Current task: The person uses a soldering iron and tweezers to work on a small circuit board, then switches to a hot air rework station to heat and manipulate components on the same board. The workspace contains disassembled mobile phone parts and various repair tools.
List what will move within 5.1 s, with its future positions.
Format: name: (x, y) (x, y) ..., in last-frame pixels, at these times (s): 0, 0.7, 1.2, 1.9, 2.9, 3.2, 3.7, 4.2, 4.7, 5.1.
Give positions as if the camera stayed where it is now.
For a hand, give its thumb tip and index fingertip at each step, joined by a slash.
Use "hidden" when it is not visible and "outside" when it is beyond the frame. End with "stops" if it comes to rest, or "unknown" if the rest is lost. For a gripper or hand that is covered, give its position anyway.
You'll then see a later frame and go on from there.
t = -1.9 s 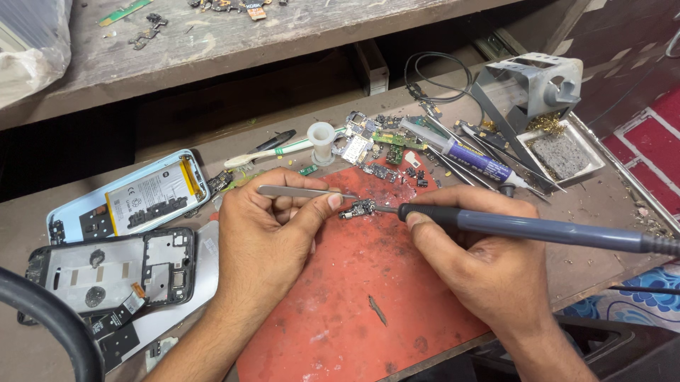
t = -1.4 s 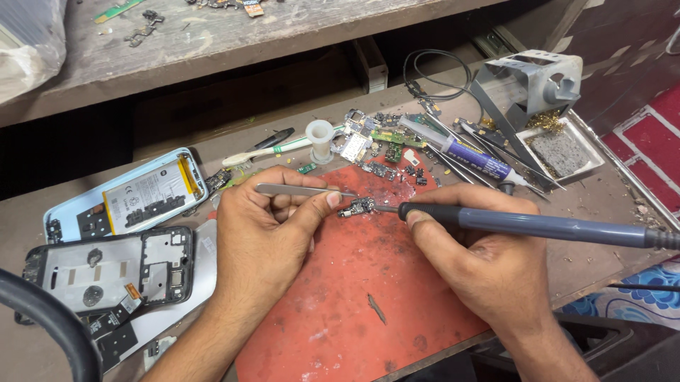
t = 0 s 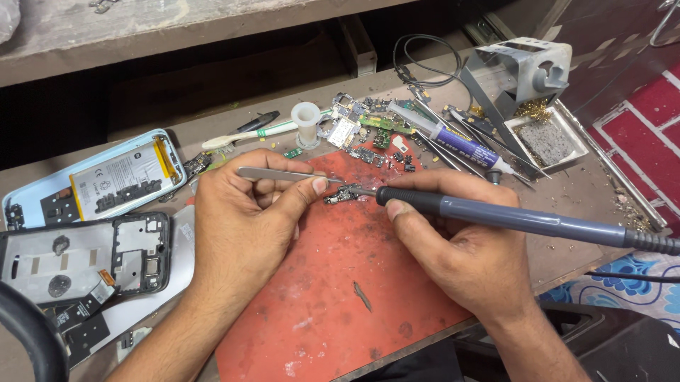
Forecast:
blue-grey soldering iron: (499, 215) (499, 214) (503, 214) (505, 215) (509, 209) (507, 208) (506, 210) (505, 210) (504, 210) (525, 208)
right hand: (396, 206)/(390, 189) (397, 203)/(391, 186) (398, 202)/(394, 187) (401, 201)/(395, 185) (411, 199)/(407, 194) (409, 200)/(405, 194) (408, 202)/(404, 195) (404, 200)/(402, 194) (406, 198)/(402, 190) (420, 189)/(416, 170)

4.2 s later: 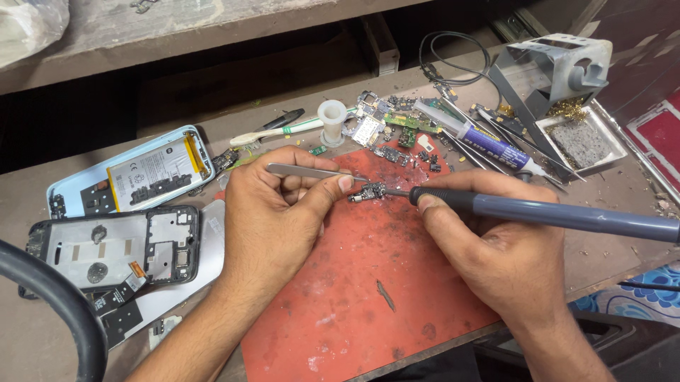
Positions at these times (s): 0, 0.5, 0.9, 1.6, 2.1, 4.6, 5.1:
blue-grey soldering iron: (532, 211) (531, 211) (554, 209) (554, 209) (570, 207) hidden hidden
curved metal tweezers: (314, 173) (314, 173) (310, 170) (311, 158) (335, 160) hidden (372, 215)
left hand: (346, 180)/(341, 183) (347, 179)/(340, 182) (345, 175)/(337, 173) (337, 166)/(332, 152) (351, 175)/(347, 144) unknown
right hand: (427, 199)/(425, 192) (429, 197)/(425, 188) (443, 188)/(439, 169) (443, 187)/(437, 170) (461, 181)/(453, 165) outside outside

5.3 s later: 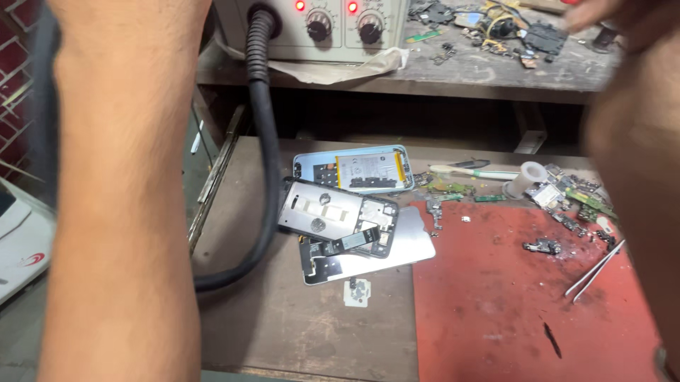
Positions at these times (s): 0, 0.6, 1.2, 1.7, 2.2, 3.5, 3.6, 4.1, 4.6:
blue-grey soldering iron: hidden (665, 94) outside outside outside outside outside (644, 290) (585, 289)
black hot air gun with hose: hidden (473, 156) (582, 109) (591, 98) (534, 113) (453, 148) (450, 146) (442, 143) (431, 135)
small black circuit board: (542, 246) (542, 246) (542, 246) (542, 246) (542, 246) (542, 246) (542, 246) (542, 246) (528, 239)
right hand: outside/(550, 12) (483, 163)/(525, 89) (559, 138)/(640, 80) (573, 117)/(655, 73) outside (598, 267)/(591, 250) (603, 265)/(595, 248) (563, 243)/(562, 224) (529, 248)/(542, 224)

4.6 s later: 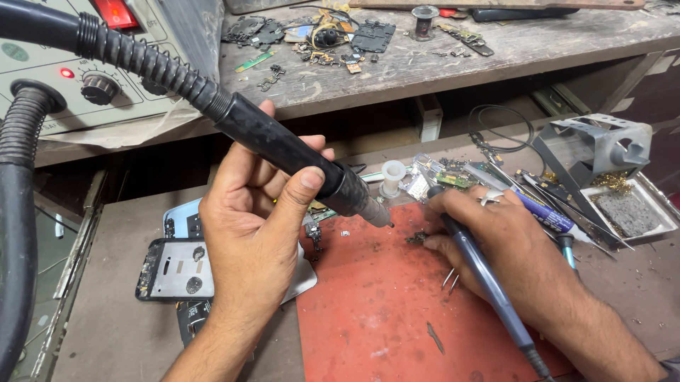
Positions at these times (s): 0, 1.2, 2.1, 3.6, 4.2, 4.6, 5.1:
blue-grey soldering iron: (483, 274) (499, 274) (484, 281) (640, 117) outside stops
curved metal tweezers: (457, 270) (457, 270) (457, 270) (457, 270) (457, 270) (520, 280) (529, 255)
black hot air gun with hose: (294, 156) (289, 155) (302, 159) (276, 179) (325, 164) (355, 173) (357, 169)
small black circuit board: (418, 240) (442, 251) (414, 237) (437, 254) stops
left hand: (313, 173)/(269, 108) (309, 170)/(267, 107) (325, 177)/(283, 109) (306, 198)/(245, 123) (353, 188)/(299, 105) (380, 196)/(331, 116) (382, 192)/(333, 114)
right hand: (431, 242)/(436, 216) (460, 246)/(441, 221) (433, 254)/(435, 228) (530, 131)/(547, 134) (495, 247)/(474, 226) (508, 264)/(496, 250) (499, 245)/(496, 229)

